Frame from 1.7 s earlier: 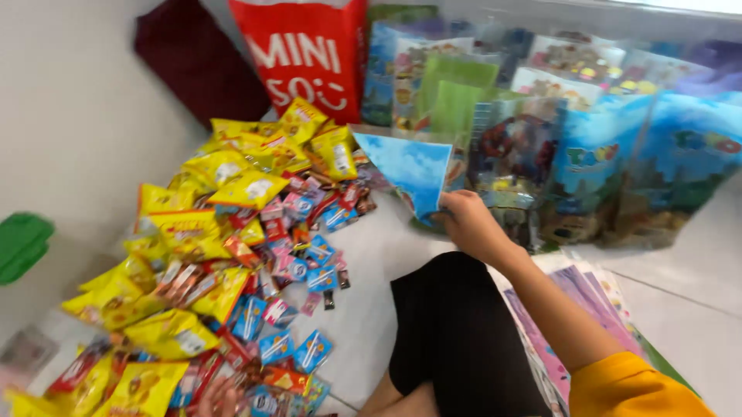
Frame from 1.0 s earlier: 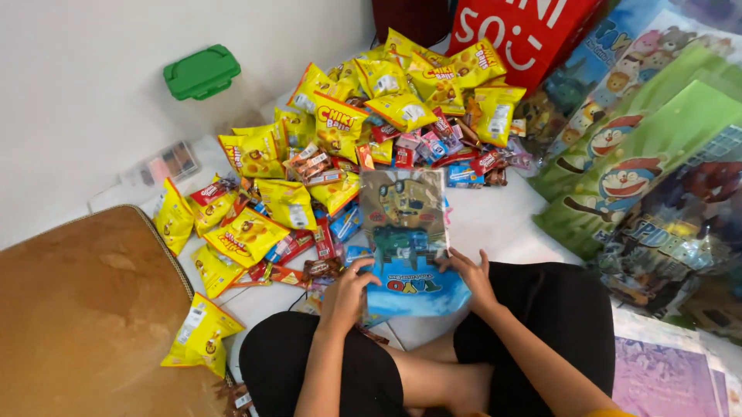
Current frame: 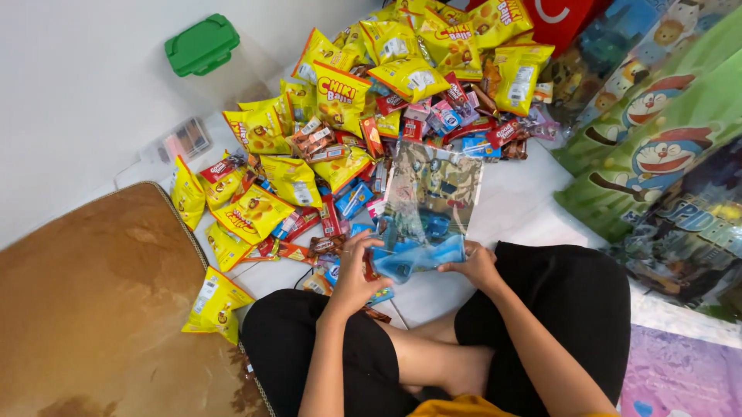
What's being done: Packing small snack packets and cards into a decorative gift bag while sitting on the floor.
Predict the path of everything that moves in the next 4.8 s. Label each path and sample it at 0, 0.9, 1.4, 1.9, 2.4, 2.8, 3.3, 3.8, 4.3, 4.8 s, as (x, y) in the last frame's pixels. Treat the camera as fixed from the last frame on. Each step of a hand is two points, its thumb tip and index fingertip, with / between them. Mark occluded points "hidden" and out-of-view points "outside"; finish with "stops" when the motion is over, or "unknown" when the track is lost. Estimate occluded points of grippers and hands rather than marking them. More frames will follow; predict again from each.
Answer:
blue Tayo gift bag: (427, 214) (445, 199) (445, 204) (443, 200) (438, 185) (444, 190) (457, 192) (459, 196) (456, 205) (440, 202)
small blue and pink milk carton: (377, 210) (377, 210) (377, 210) (385, 204) (457, 211) (475, 238) (456, 245) (460, 252) stops
left hand: (396, 283)/(383, 245) (419, 256)/(431, 230) (429, 261)/(433, 226) (388, 219)/(383, 194) (456, 227)/(455, 209) (465, 255)/(464, 230) (444, 241)/(449, 234) (443, 236)/(446, 235) (323, 259)/(319, 245) (326, 249)/(332, 232)
right hand: (432, 269)/(447, 257) (474, 238)/(485, 241) (489, 249)/(483, 242) (483, 242)/(473, 225) (486, 246)/(471, 226) (489, 251)/(478, 224) (490, 250)/(475, 222) (491, 250)/(481, 220) (486, 250)/(480, 221) (486, 247)/(473, 218)

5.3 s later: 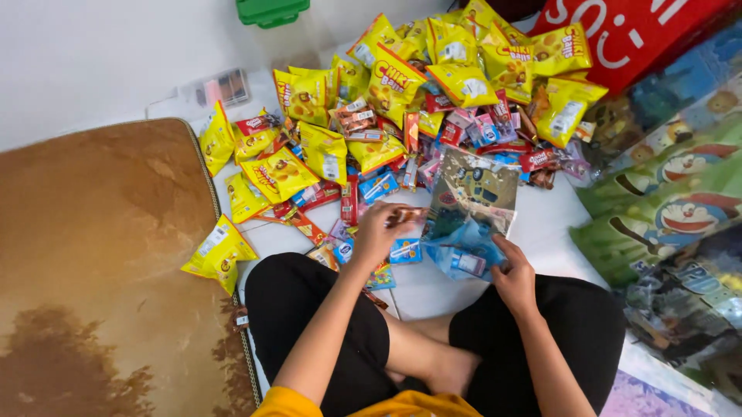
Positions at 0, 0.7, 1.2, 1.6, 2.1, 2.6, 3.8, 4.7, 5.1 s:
blue Tayo gift bag: (470, 212) (484, 212) (492, 212) (476, 213) (465, 213) (471, 204) (482, 207) (465, 209) (471, 209)
orange wafer packet: (374, 253) (374, 253) (374, 253) (377, 262) (375, 249) (460, 221) (479, 241) (472, 238) (472, 238)
red and lilac cookie packet: (349, 200) (349, 200) (349, 200) (349, 200) (349, 200) (349, 200) (349, 200) (347, 195) (401, 200)
left hand: (416, 226)/(409, 210) (474, 241)/(475, 248) (493, 244)/(498, 236) (371, 253)/(379, 252) (368, 252)/(368, 248) (462, 227)/(454, 210) (453, 235)/(460, 235) (358, 209)/(357, 210) (409, 216)/(392, 197)

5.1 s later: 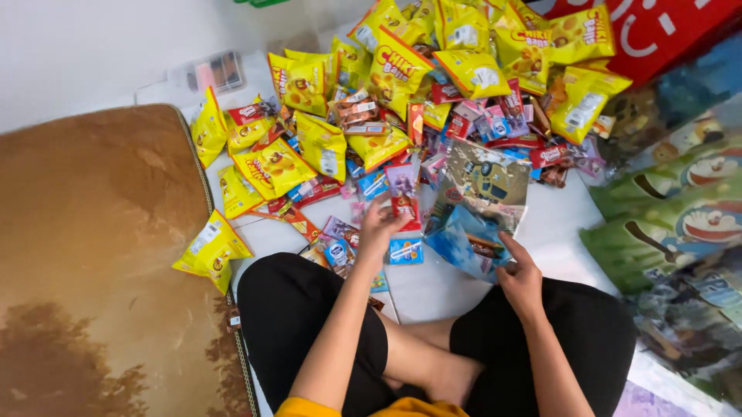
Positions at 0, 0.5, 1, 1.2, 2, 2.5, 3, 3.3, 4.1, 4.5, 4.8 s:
blue Tayo gift bag: (478, 208) (490, 204) (491, 208) (492, 208) (487, 209) (474, 206) (472, 207) (482, 208) (502, 208) (515, 209) (514, 202)
red and lilac cookie packet: (403, 198) (505, 246) (476, 260) stops
small pink candy packet: hidden hidden hidden hidden hidden (342, 224) (371, 222) (397, 220) hidden hidden hidden
left hand: (412, 217)/(394, 195) (503, 251)/(512, 240) (455, 245)/(452, 250) (467, 244)/(463, 251) (400, 216)/(402, 203) (367, 231)/(363, 219) (355, 226)/(358, 225) (393, 215)/(391, 211) (458, 237)/(469, 232) (460, 181)/(468, 170) (477, 149)/(485, 135)
right hand: (502, 269)/(502, 231) (495, 266)/(504, 235) (501, 273)/(509, 235) (505, 274)/(510, 234) (502, 273)/(505, 236) (503, 270)/(503, 232) (500, 272)/(498, 234) (501, 272)/(504, 233) (505, 272)/(514, 236) (514, 265)/(529, 235) (515, 253)/(527, 227)

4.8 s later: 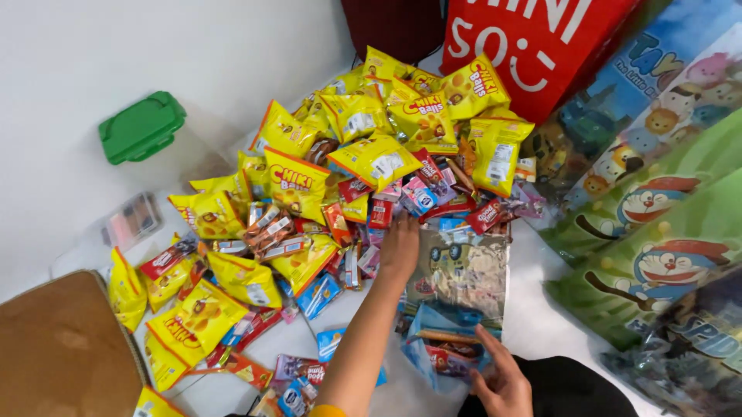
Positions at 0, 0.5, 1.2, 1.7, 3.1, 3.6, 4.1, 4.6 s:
blue Tayo gift bag: (456, 301) (454, 302) (458, 299) (455, 315) (431, 319) (427, 311) (427, 321) (449, 326)
yellow Chiki Balls snack bag: (197, 322) (197, 322) (197, 322) (197, 322) (197, 322) (200, 320) (178, 330) (343, 345)
left hand: (408, 234)/(413, 217) (399, 223)/(402, 223) (402, 226)/(399, 230) (414, 289)/(407, 278) (211, 354)/(210, 355) (199, 329)/(222, 348) (181, 346)/(200, 366) (327, 383)/(333, 351)
right hand: (473, 367)/(478, 329) (471, 367)/(473, 325) (473, 363)/(476, 325) (471, 377)/(471, 335) (466, 383)/(467, 341) (468, 377)/(471, 335) (464, 382)/(466, 339) (474, 384)/(470, 340)

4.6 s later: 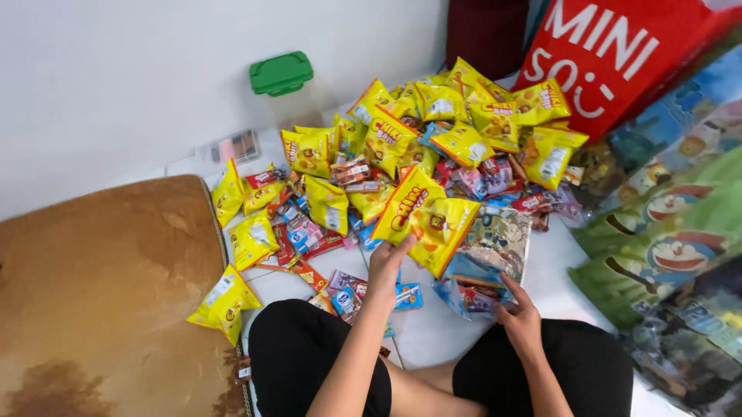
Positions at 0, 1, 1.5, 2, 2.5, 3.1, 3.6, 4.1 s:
blue Tayo gift bag: (487, 261) (491, 242) (497, 249) (490, 250) (486, 250) (469, 263) (471, 232) (464, 278)
yellow Chiki Balls snack bag: (425, 220) (509, 274) (478, 272) (473, 282) (484, 282) (473, 251) hidden hidden
left hand: (413, 236)/(412, 231) (491, 278)/(486, 252) (459, 273)/(462, 253) (438, 282)/(431, 273) (435, 271)/(436, 262) (422, 240)/(421, 226) (414, 202)/(415, 186) (444, 213)/(436, 197)
right hand: (498, 307)/(502, 274) (487, 308)/(488, 294) (497, 304)/(504, 270) (499, 308)/(502, 273) (504, 303)/(510, 265) (510, 274)/(507, 227) (537, 236)/(532, 186) (445, 309)/(464, 260)

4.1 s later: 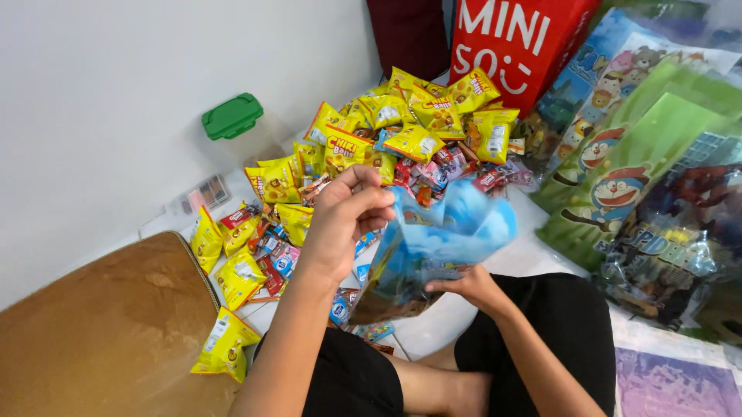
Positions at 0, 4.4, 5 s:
blue Tayo gift bag: (429, 253) outside hidden
pink and purple cartoon gift bag: (675, 386) (512, 157) (345, 238)
left hand: (389, 196)/(380, 185) (272, 284)/(287, 278) (340, 304)/(323, 265)
right hand: (425, 288)/(432, 241) (531, 151)/(521, 143) (405, 261)/(401, 264)

